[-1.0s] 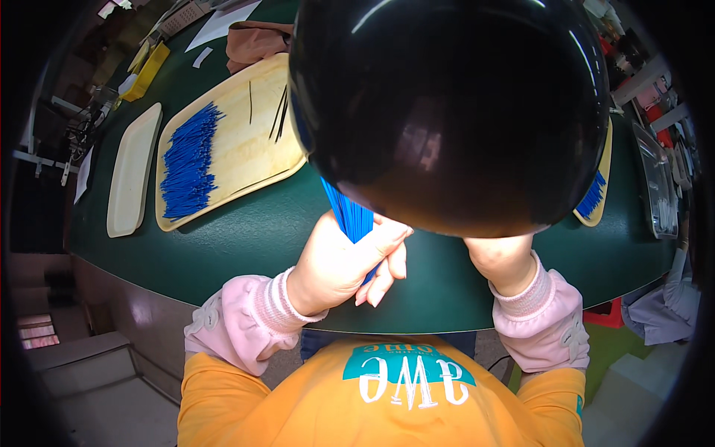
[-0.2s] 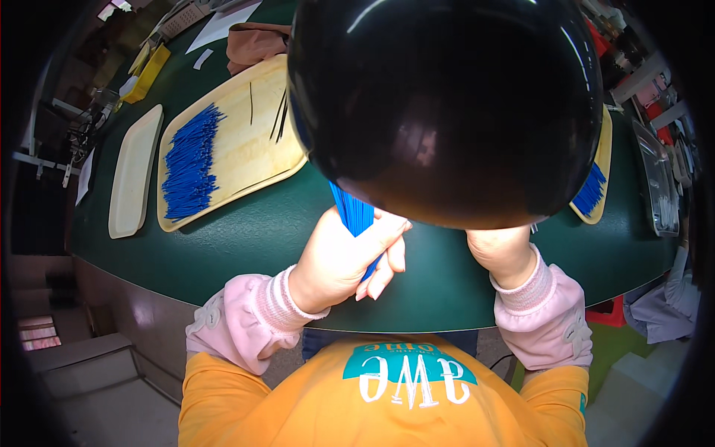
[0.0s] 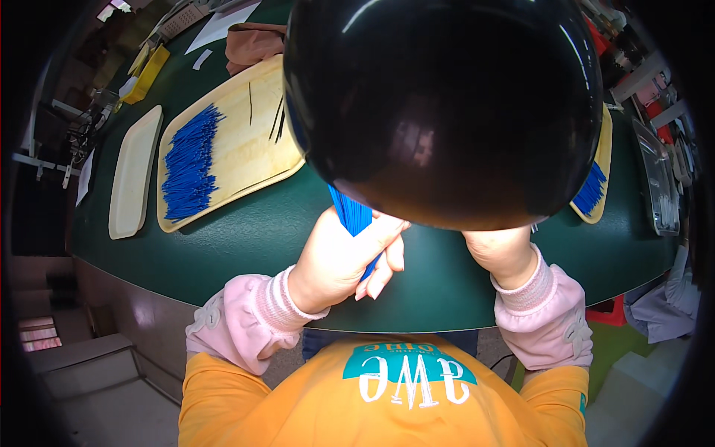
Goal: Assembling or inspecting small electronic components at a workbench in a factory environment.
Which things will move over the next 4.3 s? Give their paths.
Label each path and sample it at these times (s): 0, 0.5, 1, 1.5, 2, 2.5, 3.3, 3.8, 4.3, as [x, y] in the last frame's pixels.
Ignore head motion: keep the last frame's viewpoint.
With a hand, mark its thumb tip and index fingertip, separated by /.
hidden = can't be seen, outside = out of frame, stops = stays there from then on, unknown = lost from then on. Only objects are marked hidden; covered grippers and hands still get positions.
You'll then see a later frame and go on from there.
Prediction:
large bundle of thin blue sticks: [354, 213] [357, 218] [381, 227] [361, 213] [367, 219] [358, 213] [359, 212] [362, 218] [363, 220]
left hand: [399, 218]/[405, 229] [396, 224]/[410, 238] [414, 243]/[428, 259] [404, 219]/[401, 253] [401, 225]/[408, 249] [399, 224]/[405, 242] [403, 215]/[404, 238] [406, 222]/[406, 237] [408, 221]/[413, 226]
right hand: [454, 193]/[457, 188] [467, 183]/[440, 208] [451, 193]/[435, 199] [419, 218]/[427, 206] [413, 229]/[414, 207] [438, 190]/[430, 199] [452, 208]/[449, 203] [448, 208]/[449, 204] [452, 207]/[450, 197]

